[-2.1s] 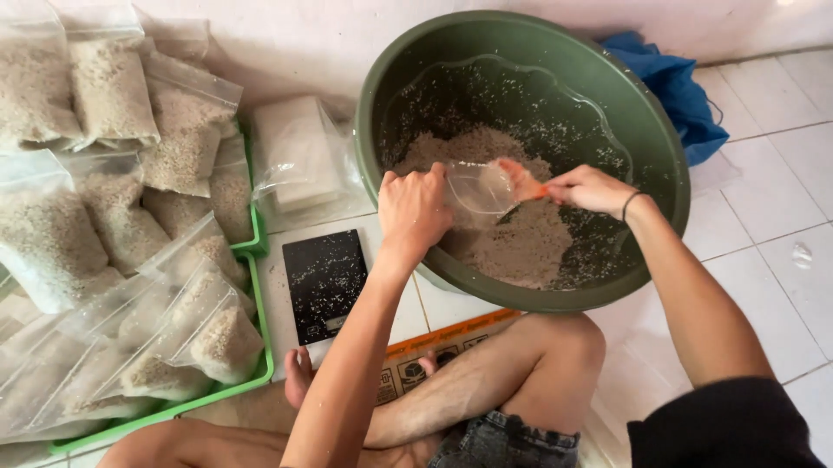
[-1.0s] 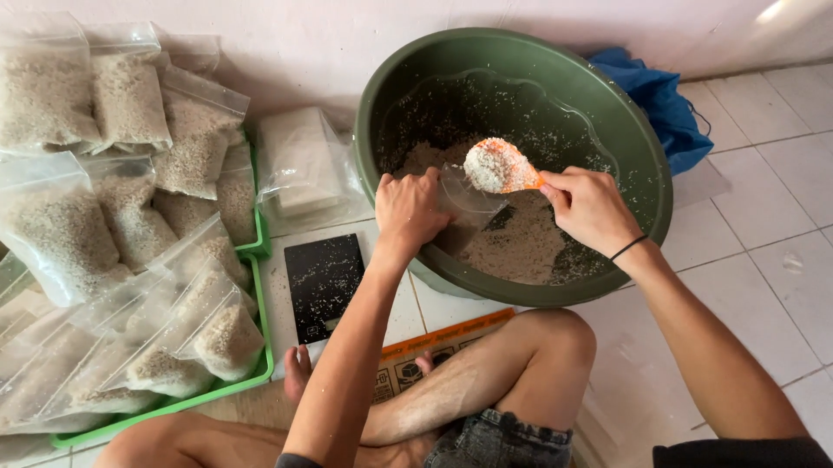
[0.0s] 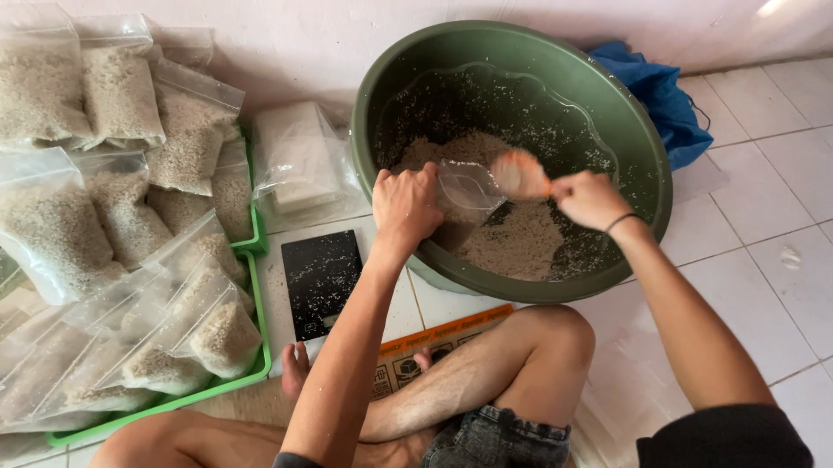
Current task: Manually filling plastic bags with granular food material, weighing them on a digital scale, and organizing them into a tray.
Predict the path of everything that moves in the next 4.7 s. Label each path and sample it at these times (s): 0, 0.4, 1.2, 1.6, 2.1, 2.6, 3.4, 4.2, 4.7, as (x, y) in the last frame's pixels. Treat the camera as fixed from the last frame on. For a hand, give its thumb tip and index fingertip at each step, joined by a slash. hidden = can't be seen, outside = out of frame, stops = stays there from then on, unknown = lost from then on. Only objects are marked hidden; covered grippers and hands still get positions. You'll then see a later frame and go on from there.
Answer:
orange plastic scoop: (531, 181) (508, 232) stops
small clear zip bag of granules: (466, 199) (464, 203) (457, 212) (460, 149) (332, 166) (309, 253) (320, 258) stops
left hand: (436, 207)/(429, 183) (426, 194)/(427, 190) (416, 191)/(423, 206) (399, 144)/(407, 148) (262, 159)/(254, 166) (277, 256)/(275, 257) (299, 313)/(287, 286) (299, 307)/(294, 285) (298, 268)/(283, 246)
right hand: (559, 198)/(545, 199) (491, 231)/(487, 211) (494, 207)/(491, 204) (505, 132)/(508, 132) (384, 130)/(396, 136) (341, 233)/(343, 236) (378, 280)/(374, 265) (369, 286)/(367, 283) (357, 252)/(354, 238)

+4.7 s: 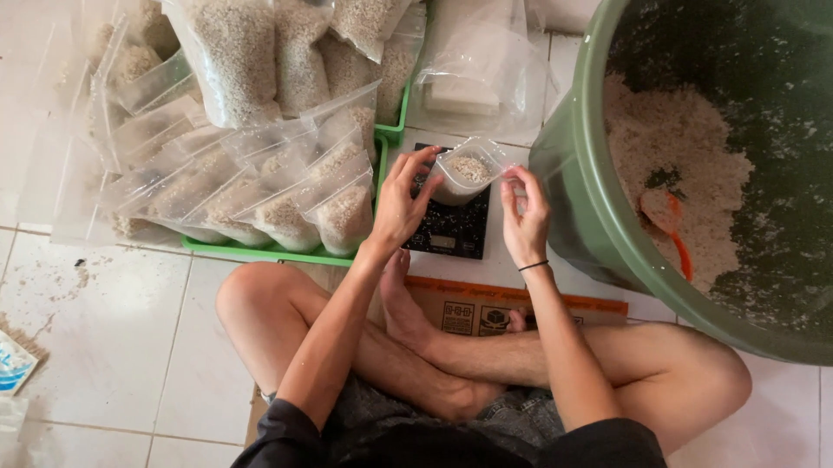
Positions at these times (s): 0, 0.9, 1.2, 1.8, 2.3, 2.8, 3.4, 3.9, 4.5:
left hand: (444, 177)/(438, 148) (436, 167)/(437, 173) (414, 161)/(433, 168) (416, 162)/(432, 168) (417, 167)/(435, 170) (420, 165)/(436, 170) (419, 166)/(437, 172) (420, 165)/(436, 172) (436, 169)/(450, 177)
right hand: (506, 184)/(509, 167) (504, 177)/(504, 173) (495, 244)/(485, 227) (485, 259)/(481, 254) (495, 254)/(481, 237) (489, 257)/(475, 244) (502, 265)/(500, 244) (495, 258)/(494, 249) (504, 182)/(507, 158)

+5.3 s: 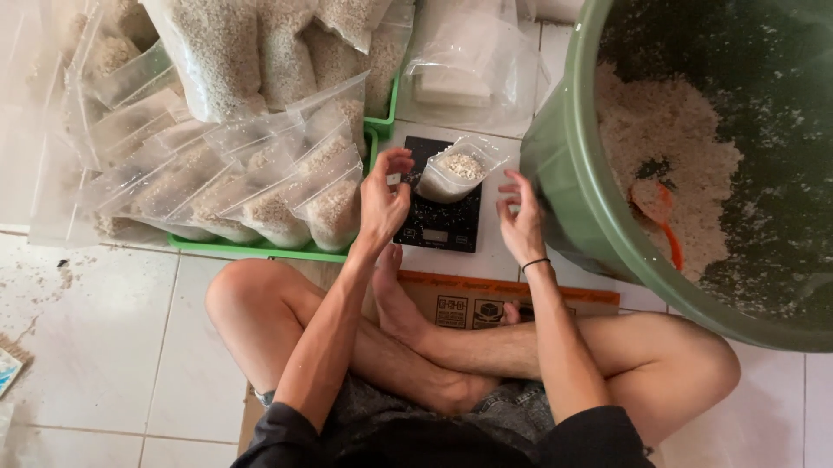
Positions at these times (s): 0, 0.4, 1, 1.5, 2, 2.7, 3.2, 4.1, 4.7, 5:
left hand: (400, 187)/(408, 154) (403, 199)/(403, 173) (406, 199)/(404, 173) (408, 199)/(406, 172) (461, 216)/(429, 124) (456, 173)/(449, 155) (432, 172)/(432, 164) (426, 166)/(426, 164) (443, 172)/(442, 166) (441, 172)/(439, 167)
right hand: (498, 203)/(506, 172) (491, 215)/(488, 195) (492, 216)/(486, 201) (491, 217)/(484, 203) (459, 199)/(500, 141) (460, 174)/(485, 155) (451, 173)/(470, 147) (441, 174)/(467, 145) (443, 173)/(466, 145) (454, 174)/(481, 151)

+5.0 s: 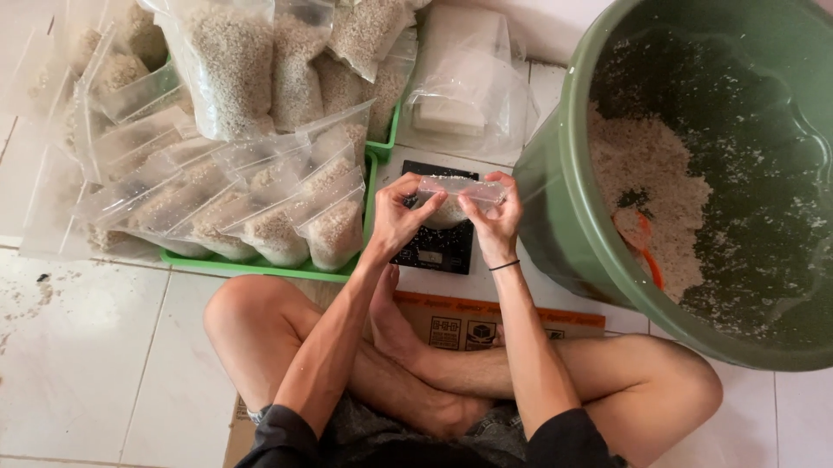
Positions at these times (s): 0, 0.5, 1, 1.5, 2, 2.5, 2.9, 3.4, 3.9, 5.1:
small clear zip bag of granules: (452, 202) (452, 204) (451, 203) (451, 204) (451, 203) (449, 201) (447, 203) (446, 201) (442, 213) outside
left hand: (444, 195)/(443, 191) (443, 197)/(442, 192) (444, 196)/(442, 191) (445, 196)/(443, 189) (443, 195)/(441, 190) (437, 196)/(434, 188) (434, 197)/(430, 191) (456, 243)/(421, 175) (472, 259)/(416, 200) outside
right hand: (456, 198)/(481, 177) (462, 200)/(498, 178) (469, 200)/(510, 182) (479, 199)/(519, 186) (484, 196)/(520, 192) (492, 196)/(524, 197) (466, 192)/(505, 189) (467, 196)/(470, 190) (453, 226)/(455, 228) (492, 257)/(488, 245)

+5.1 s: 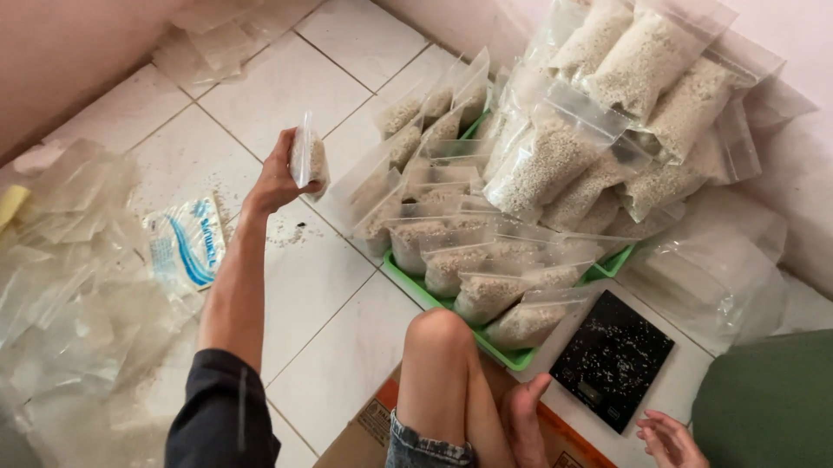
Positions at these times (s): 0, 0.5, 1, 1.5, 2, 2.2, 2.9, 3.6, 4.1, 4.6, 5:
small clear zip bag of granules: (308, 157) (354, 156) (393, 113) (393, 113) (393, 113) (393, 113) (393, 113) (393, 113) (393, 113) (393, 113) hidden
small clear zip bag: hidden hidden hidden hidden hidden hidden (691, 374) (634, 361) (632, 402) (655, 409) (667, 411)
left hand: (322, 186)/(305, 134) (355, 176)/(358, 139) (342, 191)/(342, 161) (494, 237)/(511, 213) (664, 288)/(698, 267) (660, 279)/(682, 267) (657, 381)/(676, 374) (628, 460)/(644, 423) (606, 445)/(674, 387) (632, 458)/(679, 385) (647, 427)/(651, 434)
right hand: (648, 430)/(645, 414) (633, 427)/(628, 416) (622, 427)/(616, 414) (618, 414)/(609, 397) (618, 409)/(614, 394) (619, 415)/(612, 401) (646, 414)/(655, 397) (661, 429)/(647, 412) (660, 425)/(659, 409) (691, 437)/(684, 412) (704, 437)/(696, 413)

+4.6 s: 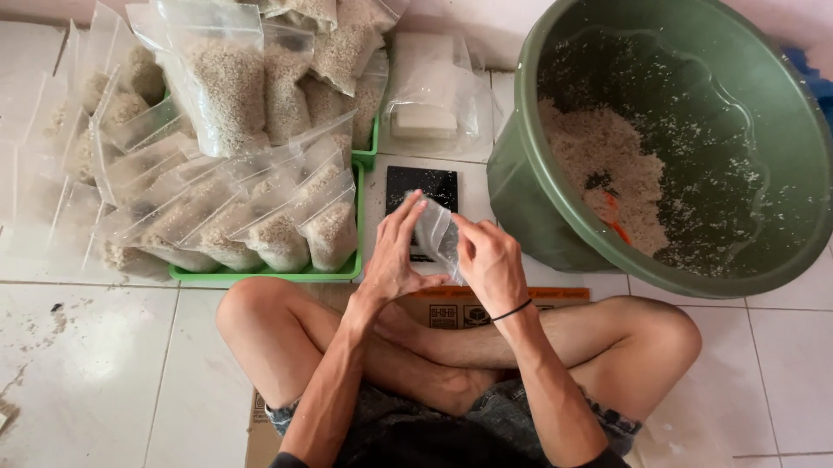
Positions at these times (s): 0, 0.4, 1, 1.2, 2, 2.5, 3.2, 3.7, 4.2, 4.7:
small clear zip bag: (435, 234) (449, 229) (441, 226) (437, 232) (446, 240) (444, 247) (458, 215) (444, 254) (472, 234) (692, 101)
left hand: (449, 279)/(431, 205) (439, 250)/(447, 253) (405, 224)/(397, 209) (402, 219)/(401, 208) (393, 208)/(398, 209) (396, 216)/(404, 220) (425, 247)/(406, 199) (446, 287)/(441, 210) (487, 286)/(461, 188) (710, 170)/(687, 34)
right hand: (465, 235)/(452, 221) (478, 228)/(464, 216) (473, 230)/(452, 218) (476, 236)/(456, 222) (489, 240)/(476, 225) (495, 249)/(468, 236) (478, 218)/(468, 225) (424, 251)/(425, 239) (500, 226)/(483, 213) outside/(775, 43)

